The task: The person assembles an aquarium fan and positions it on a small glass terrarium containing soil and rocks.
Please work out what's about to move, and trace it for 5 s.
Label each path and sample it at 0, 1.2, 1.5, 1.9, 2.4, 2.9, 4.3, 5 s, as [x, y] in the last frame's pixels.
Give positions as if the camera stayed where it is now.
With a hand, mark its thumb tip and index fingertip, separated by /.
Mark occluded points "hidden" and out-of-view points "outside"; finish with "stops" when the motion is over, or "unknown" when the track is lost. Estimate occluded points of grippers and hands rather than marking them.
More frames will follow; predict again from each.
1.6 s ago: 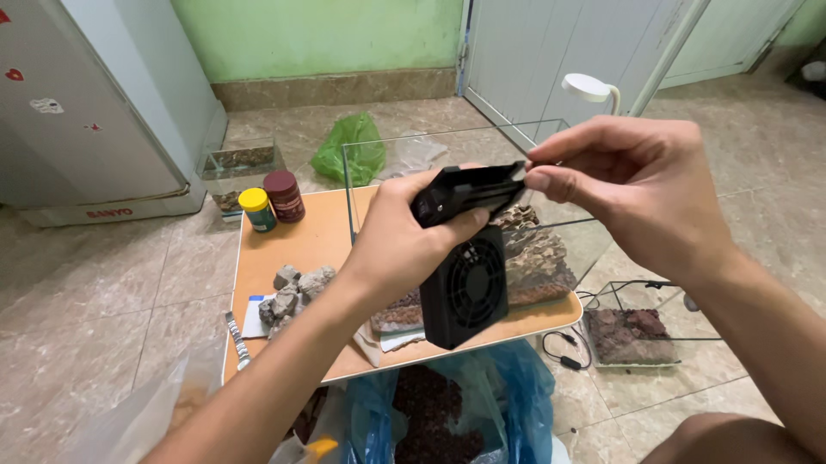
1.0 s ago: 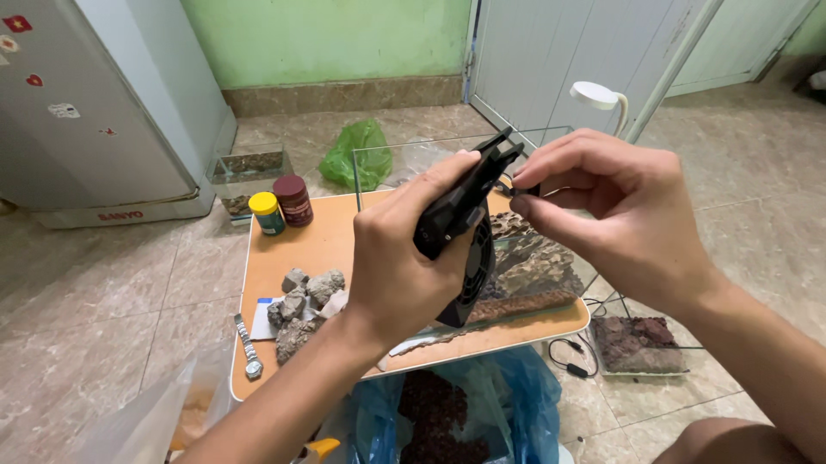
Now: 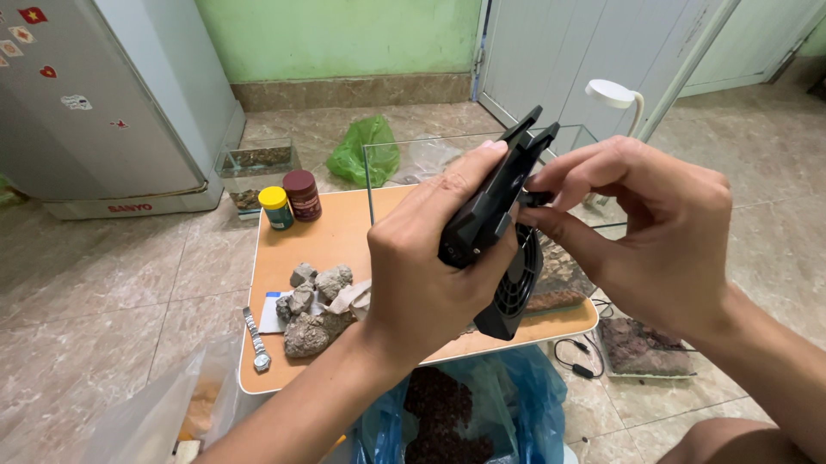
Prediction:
black clip-on aquarium fan: [503, 238] [502, 246] [505, 242] [507, 240] [519, 243] [527, 241] [536, 234] [540, 240]
small black thumbscrew: [536, 198] [539, 209] [543, 201] [540, 200] [544, 201] [555, 197] [554, 188] [567, 177]
left hand: [505, 213]/[499, 152] [510, 224]/[502, 163] [513, 215]/[504, 157] [514, 203]/[508, 151] [524, 204]/[517, 150] [536, 202]/[522, 147] [539, 182]/[519, 130] [538, 189]/[527, 149]
right hand: [522, 222]/[554, 203] [528, 237]/[587, 221] [538, 223]/[576, 208] [544, 214]/[533, 187] [544, 212]/[541, 190] [546, 211]/[549, 189] [560, 204]/[552, 172] [552, 200]/[569, 163]

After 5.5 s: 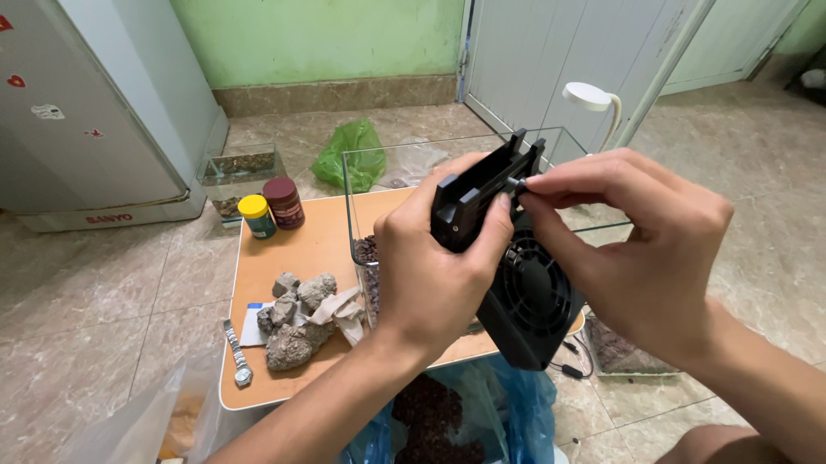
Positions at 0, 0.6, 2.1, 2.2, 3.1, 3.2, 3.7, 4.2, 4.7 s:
black clip-on aquarium fan: [516, 255] [509, 227] [528, 247] [538, 256] [532, 257] [532, 257] [532, 254] [532, 251] [530, 247]
small black thumbscrew: [518, 187] [537, 190] [563, 160] [552, 164] [541, 181] [535, 190] [539, 186] stops
left hand: [501, 198]/[495, 160] [507, 210]/[498, 147] [491, 168]/[494, 160] [503, 175]/[505, 168] [513, 188]/[513, 152] [517, 189]/[520, 150] [520, 191]/[519, 146] [518, 187]/[514, 145] [521, 194]/[514, 145]
right hand: [525, 192]/[533, 186] [536, 211]/[549, 176] [573, 161]/[584, 152] [559, 172]/[572, 154] [555, 186]/[549, 177] [560, 196]/[539, 187] [566, 187]/[547, 179] [549, 192]/[564, 189] [544, 192]/[556, 195]

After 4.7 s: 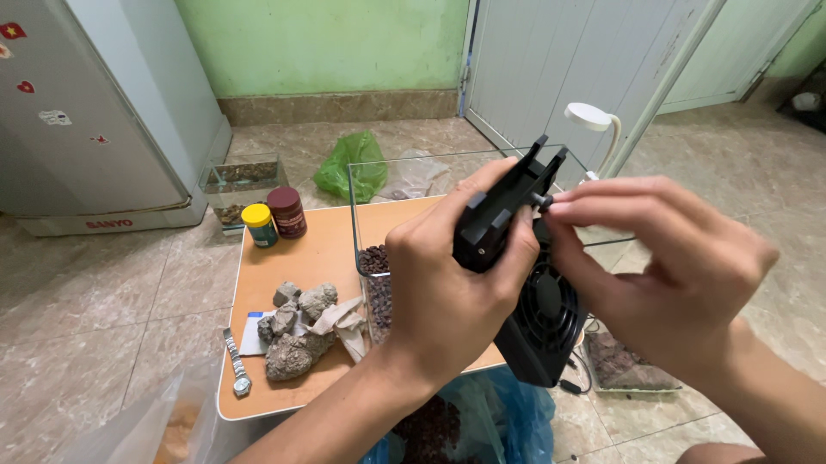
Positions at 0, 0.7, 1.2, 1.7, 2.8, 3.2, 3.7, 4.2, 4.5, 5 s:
black clip-on aquarium fan: [533, 264] [521, 247] [516, 245] [517, 241] [510, 239] [506, 236] stops
small black thumbscrew: [543, 202] [543, 206] [533, 197] [541, 204] [536, 203] [532, 199] stops
left hand: [525, 213]/[518, 165] [526, 228]/[511, 161] [514, 218]/[497, 157] [526, 222]/[508, 160] [526, 219]/[500, 156] [532, 219]/[497, 155] [524, 213]/[497, 152] [516, 215]/[494, 156] [520, 212]/[499, 158] [509, 221]/[495, 154]
right hand: [546, 211]/[559, 215] [561, 213]/[548, 191] [534, 216]/[537, 191] [557, 199]/[557, 242] [535, 221]/[540, 189] [541, 202]/[527, 239] [531, 211]/[543, 197] [525, 218]/[540, 196] [539, 195]/[532, 237] [535, 201]/[531, 213]

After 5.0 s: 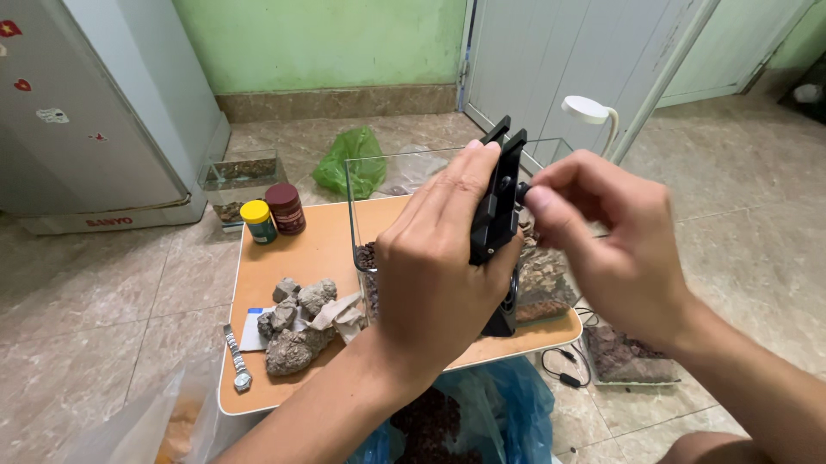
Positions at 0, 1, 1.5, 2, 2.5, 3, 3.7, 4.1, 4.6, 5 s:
black clip-on aquarium fan: [498, 232] [496, 230] [496, 231] [501, 235] [396, 216] [380, 138] [380, 155] [382, 155] [382, 152] [378, 147]
left hand: [505, 216]/[490, 149] [502, 210]/[488, 148] [511, 214]/[485, 145] [507, 217]/[492, 149] [362, 152]/[358, 148] [320, 154]/[331, 138] [350, 185]/[351, 155] [364, 204]/[347, 156] stops
right hand: [531, 196]/[528, 208] [516, 208]/[533, 189] [537, 202]/[533, 180] [543, 177]/[528, 218] [446, 280]/[425, 207] [394, 98]/[409, 121] [393, 116]/[402, 128] [398, 119]/[410, 135] [415, 143]/[408, 164] [381, 189]/[370, 204]

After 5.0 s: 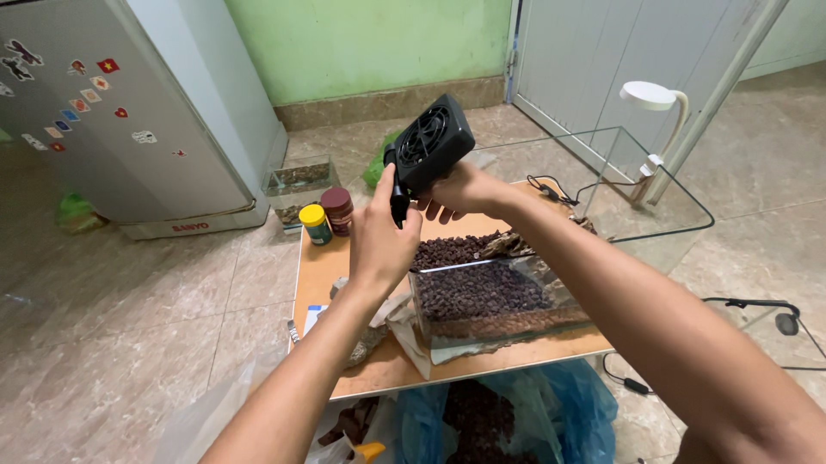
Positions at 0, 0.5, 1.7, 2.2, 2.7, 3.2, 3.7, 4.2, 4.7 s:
right hand: [429, 190]/[418, 205] [422, 190]/[415, 199] [406, 203]/[415, 204] [416, 192]/[416, 189] [411, 193]/[410, 191] [419, 206]/[423, 192] [404, 200]/[409, 185] [409, 188]/[408, 182] [425, 187]/[411, 198]

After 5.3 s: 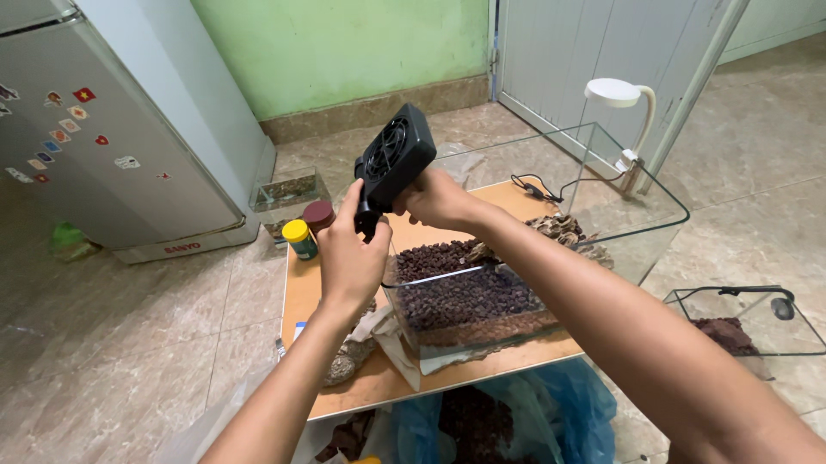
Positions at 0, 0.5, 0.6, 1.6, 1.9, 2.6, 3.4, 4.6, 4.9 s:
right hand: [407, 194]/[390, 202] [388, 210]/[391, 200] [384, 213]/[388, 200] [389, 216]/[392, 204] [394, 204]/[390, 215] [394, 205]/[390, 210] [391, 202]/[394, 213] [386, 213]/[393, 206] [386, 216]/[397, 209]

